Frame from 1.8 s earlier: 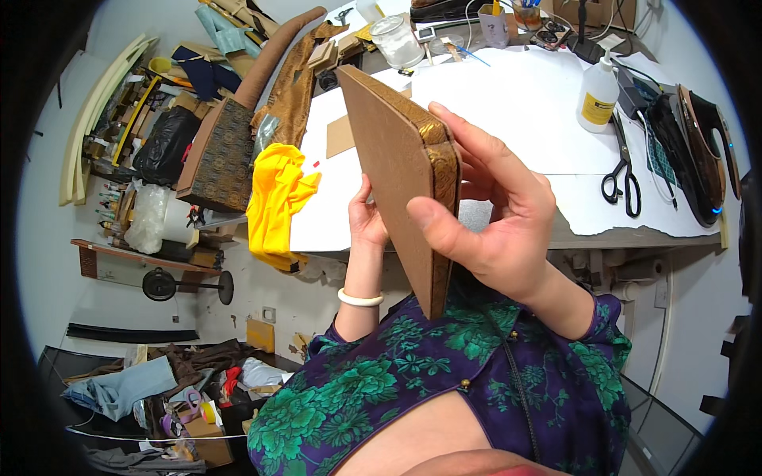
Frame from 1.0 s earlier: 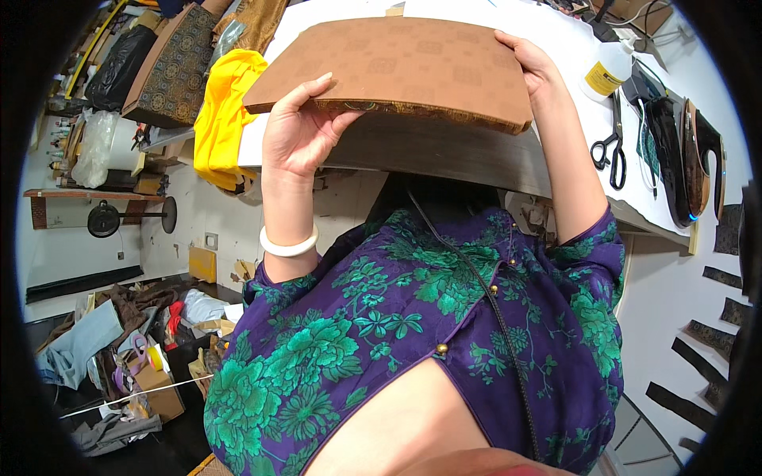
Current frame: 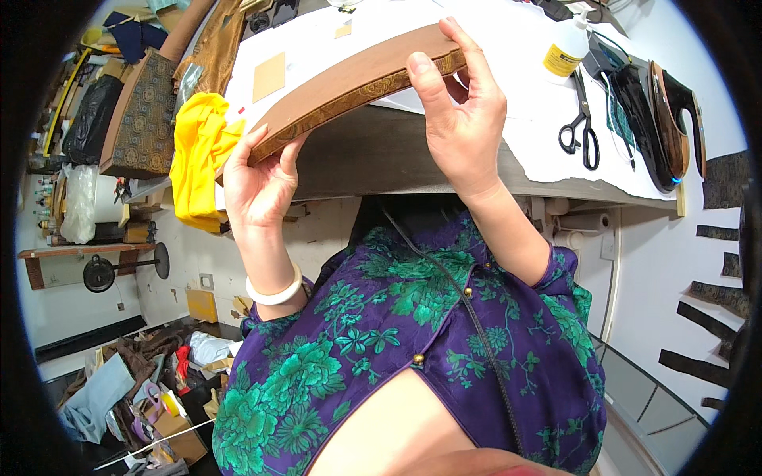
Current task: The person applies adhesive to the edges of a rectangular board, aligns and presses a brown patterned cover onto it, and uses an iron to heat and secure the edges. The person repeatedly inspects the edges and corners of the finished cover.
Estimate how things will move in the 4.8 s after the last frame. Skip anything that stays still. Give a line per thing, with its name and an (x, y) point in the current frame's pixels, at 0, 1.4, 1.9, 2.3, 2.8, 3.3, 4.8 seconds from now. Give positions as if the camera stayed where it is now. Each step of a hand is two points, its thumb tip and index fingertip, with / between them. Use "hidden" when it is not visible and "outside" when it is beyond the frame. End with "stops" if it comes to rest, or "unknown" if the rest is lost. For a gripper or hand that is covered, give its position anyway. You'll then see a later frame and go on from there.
brown fabric-covered board with gold edge: (348, 89) (298, 85) (322, 19) (330, 51) (312, 63) (316, 67) (327, 42)
left hand: (258, 130)/(276, 112) (252, 161)/(253, 118) (229, 180)/(234, 139) (198, 105)/(222, 61) (185, 83)/(221, 42) (198, 82)/(234, 40) (195, 63)/(207, 49)
right hand: (410, 67)/(440, 33) (482, 60)/(441, 35) outside outside outside outside outside

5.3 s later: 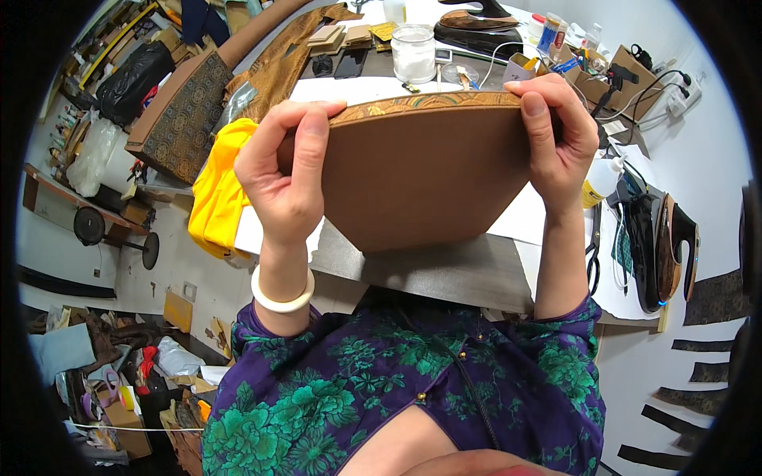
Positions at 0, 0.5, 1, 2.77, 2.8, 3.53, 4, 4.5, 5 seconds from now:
brown fabric-covered board with gold edge: (419, 167) (386, 171) (373, 179) (378, 171) (377, 170) (392, 218) (353, 225) (355, 221) (367, 222)
left hand: (317, 114)/(330, 106) (314, 131)/(307, 103) (317, 150)/(313, 122) (368, 204)/(351, 189) (362, 199)/(344, 183) (350, 192)/(341, 167) (248, 203)/(254, 189) (254, 208)/(252, 193) (261, 220)/(265, 197)
right hand: (514, 95)/(512, 90) (445, 111)/(450, 86) (406, 112)/(404, 94) (340, 114)/(320, 73) (351, 100)/(333, 48) (504, 203)/(521, 181) (517, 204)/(537, 179) (529, 208)/(542, 182) (566, 205)/(556, 186)

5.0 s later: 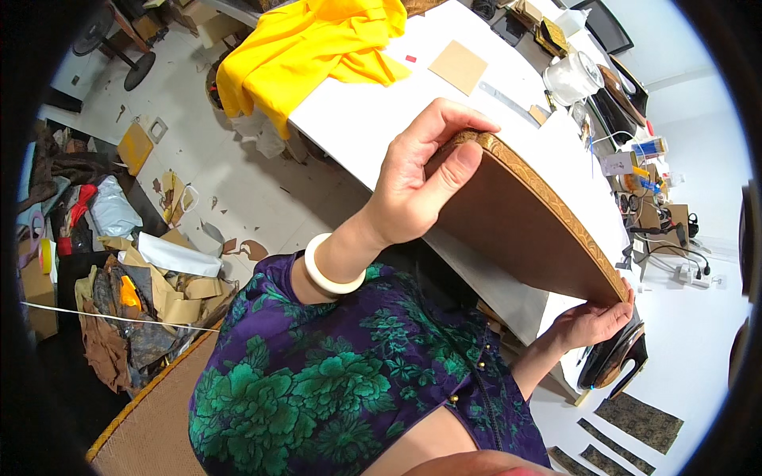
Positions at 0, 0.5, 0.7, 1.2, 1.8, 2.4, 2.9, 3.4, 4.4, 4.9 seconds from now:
brown fabric-covered board with gold edge: (524, 220) (522, 224) (526, 224) (536, 219) (580, 234) (576, 217) (573, 237) (557, 248) (547, 246) (552, 285)
left hand: (476, 152)/(486, 123) (488, 161)/(503, 144) (491, 161)/(502, 146) (495, 158)/(492, 130) (561, 188)/(558, 160) (519, 241)/(552, 184) (559, 230)/(572, 194) (565, 181)/(573, 125) (502, 129)/(514, 105) (515, 154)/(530, 132)
right hand: (628, 307)/(627, 288) (631, 304)/(631, 286) (631, 301)/(631, 285) (632, 293)/(629, 276) (584, 363)/(606, 348) (597, 247)/(614, 233) (596, 283)/(593, 259) (580, 286)/(578, 262) (567, 286)/(573, 269) (629, 266)/(637, 255)

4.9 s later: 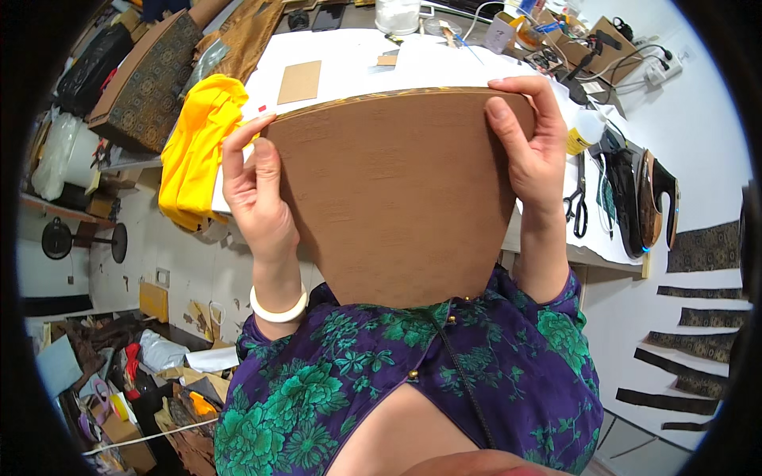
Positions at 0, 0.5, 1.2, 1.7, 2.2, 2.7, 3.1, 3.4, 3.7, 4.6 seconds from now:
brown fabric-covered board with gold edge: (393, 196) (398, 200) (436, 130) (407, 141) (402, 141) (406, 141) (404, 141) (435, 142) (448, 145) (439, 148)
left hand: (262, 144)/(263, 119) (282, 138)/(284, 116) (319, 143)/(302, 62) (294, 146)/(287, 131) (297, 131)/(291, 109) (297, 131)/(291, 114) (291, 129)/(277, 111) (253, 149)/(243, 126) (223, 170)/(229, 141) (220, 158)/(226, 145)
right hand: (488, 105)/(494, 87) (502, 114)/(508, 101) (585, 84)/(562, 78) (546, 147)/(537, 127) (579, 123)/(558, 107) (593, 131)/(563, 113) (580, 131)/(560, 109) (579, 133)/(536, 110) (569, 136)/(532, 114) (557, 140)/(515, 123)

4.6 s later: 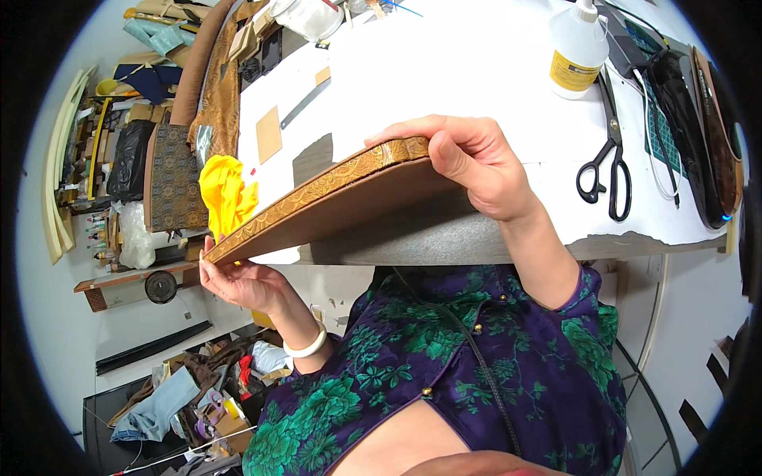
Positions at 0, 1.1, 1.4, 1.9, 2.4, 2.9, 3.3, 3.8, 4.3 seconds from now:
brown fabric-covered board with gold edge: (333, 200) (322, 200) (314, 206) (283, 230) (305, 206) (360, 140) (369, 135) (361, 154) (369, 158)
left hand: (202, 269)/(206, 253) (204, 257)/(203, 246) (207, 260)/(205, 250) (212, 260)/(207, 245) (231, 233)/(216, 223) (245, 190)/(229, 176) (244, 177)/(236, 164) (242, 195)/(236, 183) (224, 177)/(227, 165)
right hand: (435, 145)/(378, 142) (356, 173)/(359, 141) (359, 163)/(367, 136) (401, 152)/(399, 112) (495, 90)/(487, 56) (572, 10)/outside (582, 27)/(552, 6) (500, 53)/(480, 40) (423, 78)/(427, 54)

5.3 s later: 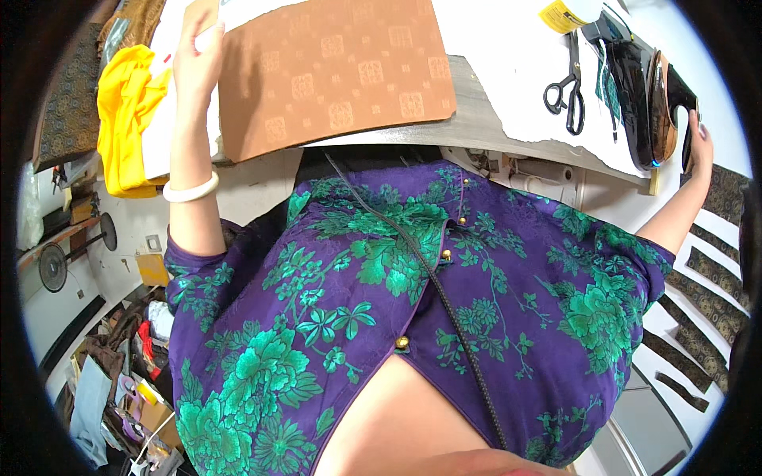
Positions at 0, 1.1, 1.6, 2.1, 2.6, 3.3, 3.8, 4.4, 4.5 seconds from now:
brown fabric-covered board with gold edge: (333, 71) (309, 66) (291, 60) (266, 56) (294, 64) (292, 75) (268, 23) (307, 32) (304, 30)
left hand: (222, 29)/(207, 17) (244, 146)/(202, 115) (227, 143)/(198, 113) (201, 148)/(180, 121) (214, 152)/(197, 119) (228, 158)/(193, 123) (177, 80)/(149, 76) (105, 94)/(105, 76) (104, 94)/(104, 76)
right hand: (689, 107)/(701, 120) (676, 85)/(677, 100) unknown

